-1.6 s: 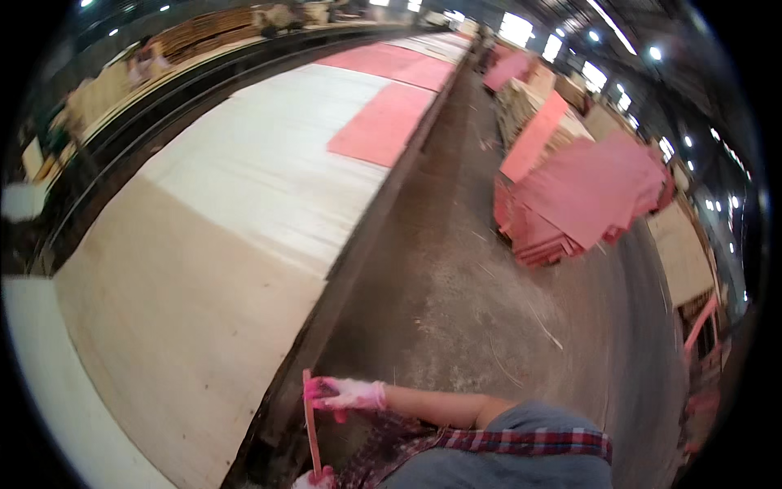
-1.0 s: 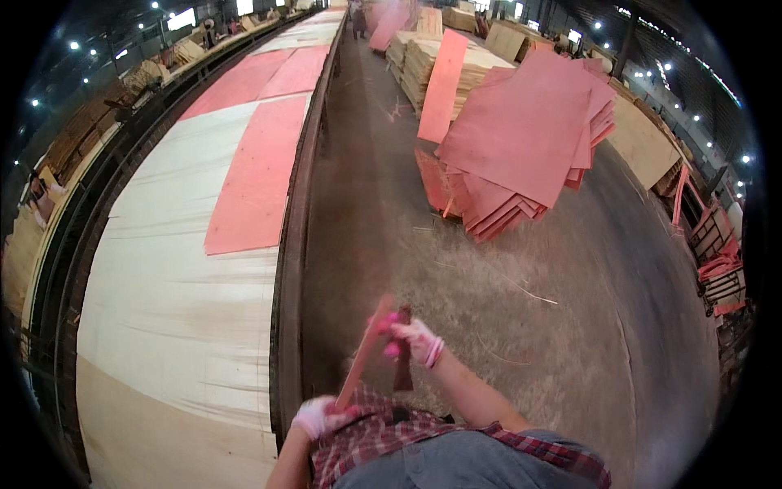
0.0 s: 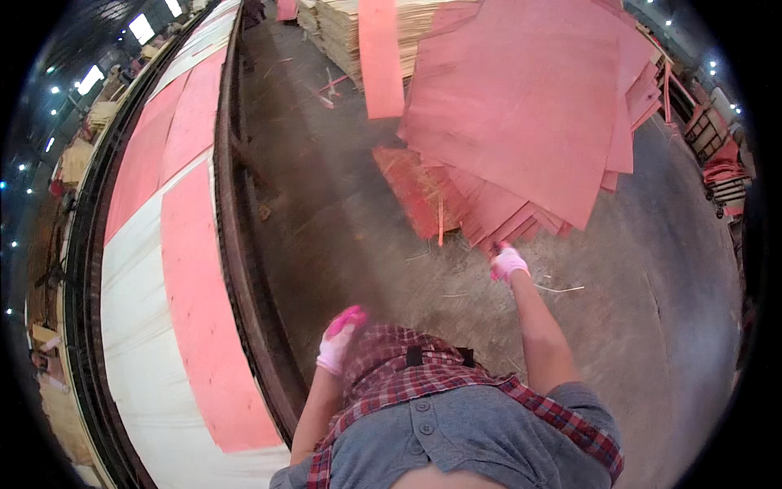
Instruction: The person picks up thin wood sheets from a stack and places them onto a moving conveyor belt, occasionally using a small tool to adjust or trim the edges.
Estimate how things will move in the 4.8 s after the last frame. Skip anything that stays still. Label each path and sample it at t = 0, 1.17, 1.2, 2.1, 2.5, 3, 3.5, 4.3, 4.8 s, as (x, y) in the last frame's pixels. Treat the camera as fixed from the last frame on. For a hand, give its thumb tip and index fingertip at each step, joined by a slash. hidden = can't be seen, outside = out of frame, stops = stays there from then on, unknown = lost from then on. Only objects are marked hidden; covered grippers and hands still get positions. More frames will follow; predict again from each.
dark flat trimming knife: (497, 249) (624, 47) (619, 46) (551, 147) (525, 220) (592, 58) (569, 35) (519, 171) (467, 214)
large pink veneer sheet: (513, 110) (513, 110) (513, 110) (528, 81) (541, 89) (541, 89) (521, 92) (520, 137) (495, 153)
left hand: (353, 320)/(358, 309) (457, 124)/(460, 126) (455, 121)/(457, 123) (431, 54)/(433, 65) (448, 44)/(447, 55) (444, 82)/(448, 93) (421, 91)/(427, 101) (437, 85)/(442, 89) (400, 138)/(408, 141)
right hand: (486, 270)/(486, 268) (610, 48)/(623, 48) (611, 49)/(623, 47) (560, 136)/(565, 135) (558, 198)/(571, 208) (579, 58)/(598, 53) (572, 36)/(577, 36) (511, 170)/(516, 177) (453, 215)/(458, 225)

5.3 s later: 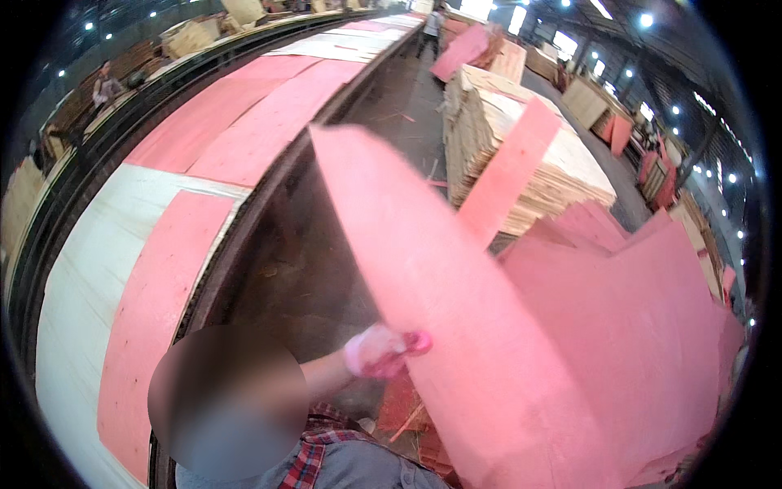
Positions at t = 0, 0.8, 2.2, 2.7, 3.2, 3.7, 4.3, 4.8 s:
dark flat trimming knife: hidden hidden (139, 185) (173, 223) (167, 215) (165, 220) (250, 251) (245, 244)
large pink veneer sheet: (470, 318) (135, 185) (97, 212) (113, 236) (112, 230) (114, 224) (108, 241) (108, 241)
left hand: (401, 344)/(420, 335) (99, 247)/(111, 235) (68, 295)/(65, 291) (108, 320)/(110, 318) (104, 314)/(108, 314) (95, 313)/(100, 314) (154, 423)/(167, 439) (146, 412)/(160, 417)
right hand: (470, 405)/(464, 402) (166, 80)/(163, 88) (139, 164)/(138, 166) (168, 207)/(168, 209) (156, 205)/(159, 211) (154, 203)/(157, 213) (236, 226)/(238, 234) (228, 223)/(230, 228)

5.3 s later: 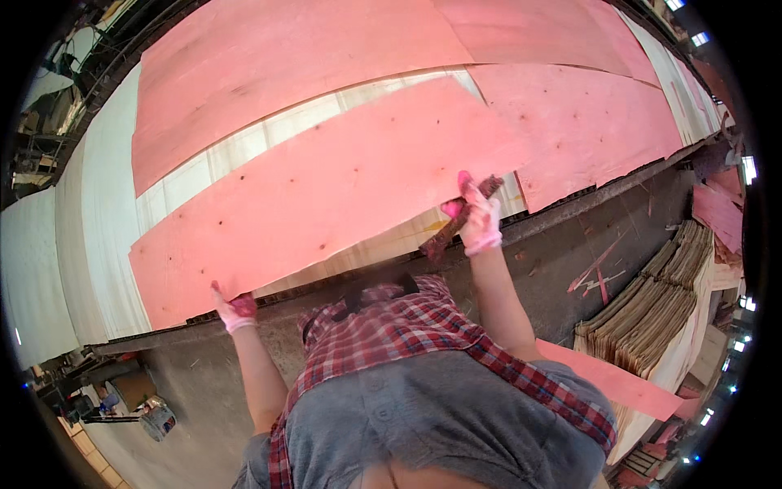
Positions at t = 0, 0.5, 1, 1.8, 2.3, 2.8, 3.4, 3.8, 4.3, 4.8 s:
dark flat trimming knife: (458, 220) (475, 208) (483, 217) (479, 219) (472, 270) (460, 390) (474, 409) (493, 412) (537, 423) (579, 431)
medium pink veneer sheet with knots: (328, 196) (333, 169) (296, 172) (338, 157) (279, 189) (279, 189) (279, 189) (279, 189) hidden hidden
left hand: (214, 287)/(229, 273) (261, 230)/(265, 225) (266, 233)/(270, 230) (264, 224)/(278, 231) (348, 257)/(349, 268) (352, 290)/(353, 255) (331, 288)/(327, 259) (555, 341)/(552, 329) (641, 375)/(644, 364) (643, 392)/(637, 393)
right hand: (470, 183)/(463, 179) (481, 174)/(478, 173) (487, 179)/(484, 181) (486, 178)/(479, 174) (483, 221)/(476, 227) (460, 386)/(463, 382) (479, 404)/(480, 400) (504, 406)/(508, 405) (483, 422)/(479, 419) (584, 441)/(575, 440)

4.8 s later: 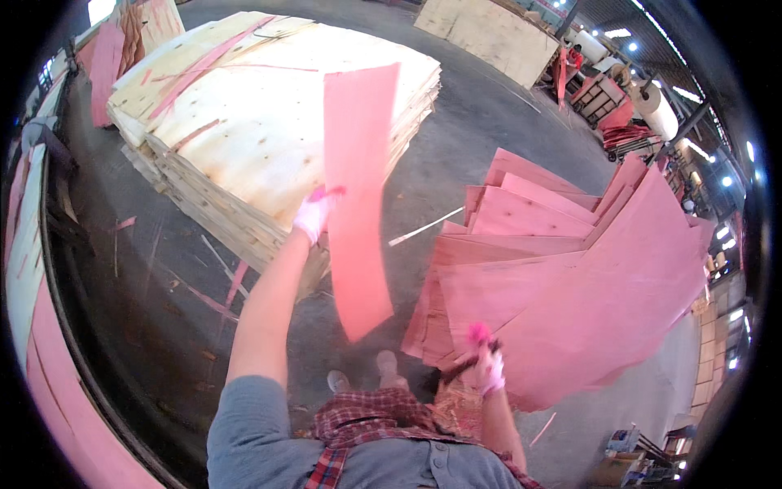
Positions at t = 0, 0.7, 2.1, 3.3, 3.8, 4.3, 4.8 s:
dark flat trimming knife: (468, 363) (365, 252) (301, 313) (598, 145) (569, 174) outside outside
long pink veneer strip: (357, 202) (263, 269) (235, 339) (524, 167) (508, 159) (253, 487) outside
split-off pink veneer strip: hidden hidden hidden (315, 358) (404, 208) (293, 289) (293, 289)
left hand: (327, 189)/(333, 187) (212, 332)/(163, 336) (211, 477)/(128, 452) (363, 123)/(273, 128) (388, 65)/(316, 2) outside outside
right hand: (482, 339)/(479, 332) (338, 222)/(339, 223) (253, 299)/(268, 298) (612, 120)/(628, 102) (589, 136)/(585, 108) outside unknown

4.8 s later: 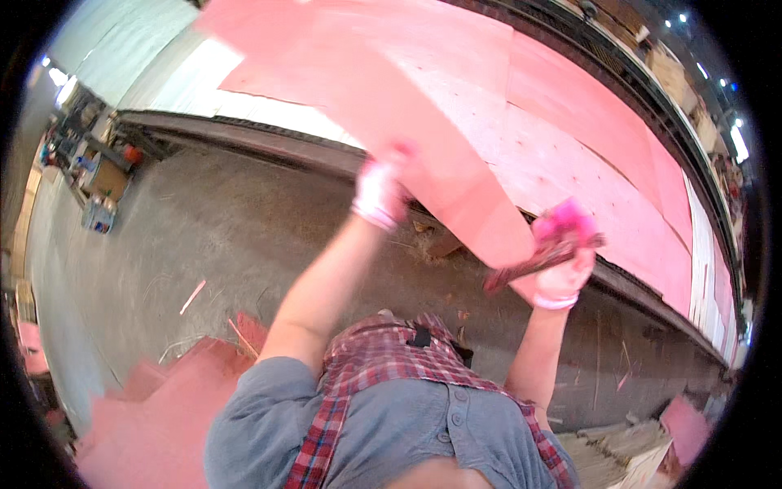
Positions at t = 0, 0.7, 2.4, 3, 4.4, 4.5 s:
dark flat trimming knife: (541, 262) (455, 223) (452, 228) (349, 189) (397, 391) (412, 395)
long pink veneer strip: (391, 122) (366, 143) (324, 161) (297, 141) (488, 178) (488, 178)
left hand: (403, 155)/(407, 149) (209, 112)/(216, 114) (266, 136)/(276, 153) (265, 144)/(264, 168) (492, 169)/(488, 173) (528, 237)/(525, 239)
right hand: (594, 246)/(579, 213) (479, 198)/(474, 196) (472, 198)/(472, 207) (343, 156)/(358, 156) (424, 394)/(417, 390) (445, 407)/(440, 402)

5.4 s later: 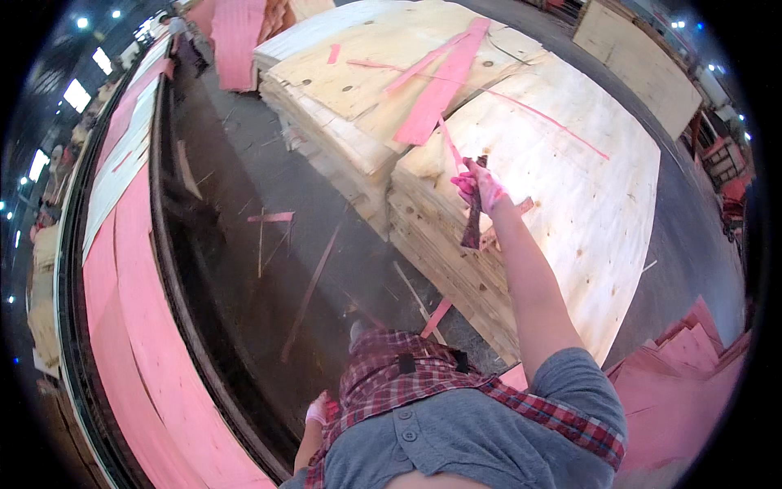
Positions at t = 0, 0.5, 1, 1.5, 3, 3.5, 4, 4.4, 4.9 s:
dark flat trimming knife: (474, 205) (489, 254) (439, 350) (398, 432) outside outside outside outside outside
thin pink veneer sliver: (452, 147) (475, 161) (478, 234) (499, 409) outside outside outside outside outside
left hand: (333, 398)/(330, 399) (339, 220)/(357, 228) (480, 251)/(493, 260) (492, 426)/(495, 427) outside outside outside outside outside
right hand: (470, 158)/(462, 168) (490, 229)/(482, 230) (445, 326)/(442, 323) (415, 416)/(414, 406) outside outside outside outside outside

